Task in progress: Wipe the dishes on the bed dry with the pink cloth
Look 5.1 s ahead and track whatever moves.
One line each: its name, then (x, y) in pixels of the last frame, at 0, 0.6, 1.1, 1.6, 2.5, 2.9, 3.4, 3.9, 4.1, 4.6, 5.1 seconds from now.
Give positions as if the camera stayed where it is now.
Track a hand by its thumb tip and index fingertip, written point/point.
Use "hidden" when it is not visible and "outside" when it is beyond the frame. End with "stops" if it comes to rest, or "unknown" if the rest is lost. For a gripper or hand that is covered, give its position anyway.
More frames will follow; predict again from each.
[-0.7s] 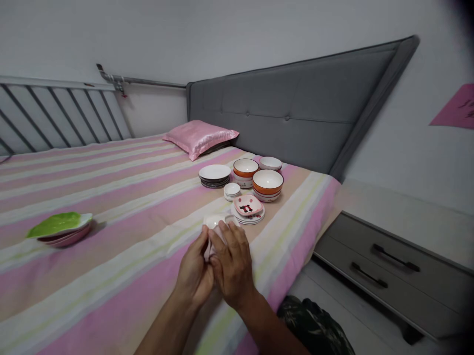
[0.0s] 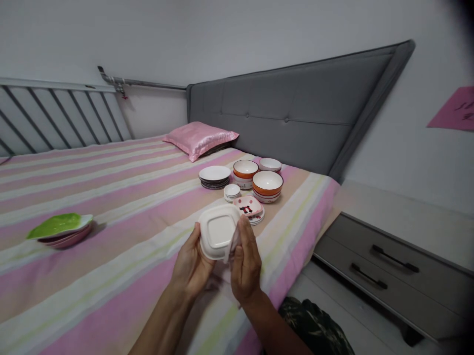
white square dish: (219, 232) (212, 232) (225, 239) (216, 237) (207, 231) (221, 238) (216, 236) (223, 239) (219, 240) (225, 240) (229, 242)
pink cloth: (224, 264) (228, 274) (240, 271) (225, 270) (222, 275) (233, 277) (232, 278) (234, 279) (233, 279) (236, 278) (235, 284)
left hand: (201, 224)/(214, 214) (196, 225)/(206, 215) (216, 228)/(224, 226) (208, 229)/(216, 223) (193, 226)/(203, 221) (208, 227)/(217, 223) (204, 226)/(214, 224) (214, 231)/(224, 229) (210, 229)/(218, 229) (213, 229)/(221, 228) (228, 239)/(233, 247)
right hand: (240, 248)/(243, 223) (237, 233)/(240, 227) (263, 224)/(266, 227) (233, 243)/(227, 223) (232, 246)/(220, 237) (241, 235)/(238, 229) (237, 236)/(231, 231) (239, 235)/(233, 233) (231, 242)/(223, 240) (244, 233)/(237, 231) (238, 237)/(230, 235)

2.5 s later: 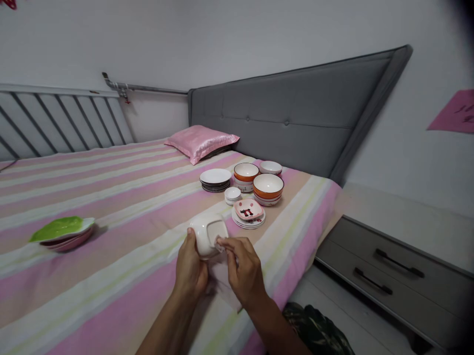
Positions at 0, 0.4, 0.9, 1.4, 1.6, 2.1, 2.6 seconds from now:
white square dish: (208, 235) (222, 242) (217, 240) (224, 243) (220, 244) (226, 243) (230, 246)
pink cloth: (223, 279) (234, 282) (233, 282) (235, 284) (235, 283) (237, 283) (237, 289)
left hand: (194, 229)/(204, 224) (209, 231)/(218, 227) (205, 229)/(215, 228) (215, 234)/(225, 232) (211, 233)/(220, 233) (214, 233)/(223, 232) (229, 242)/(234, 251)
right hand: (233, 250)/(221, 241) (243, 239)/(239, 233) (238, 240)/(232, 235) (240, 239)/(234, 236) (232, 246)/(224, 244) (245, 237)/(238, 235) (239, 241)/(232, 239)

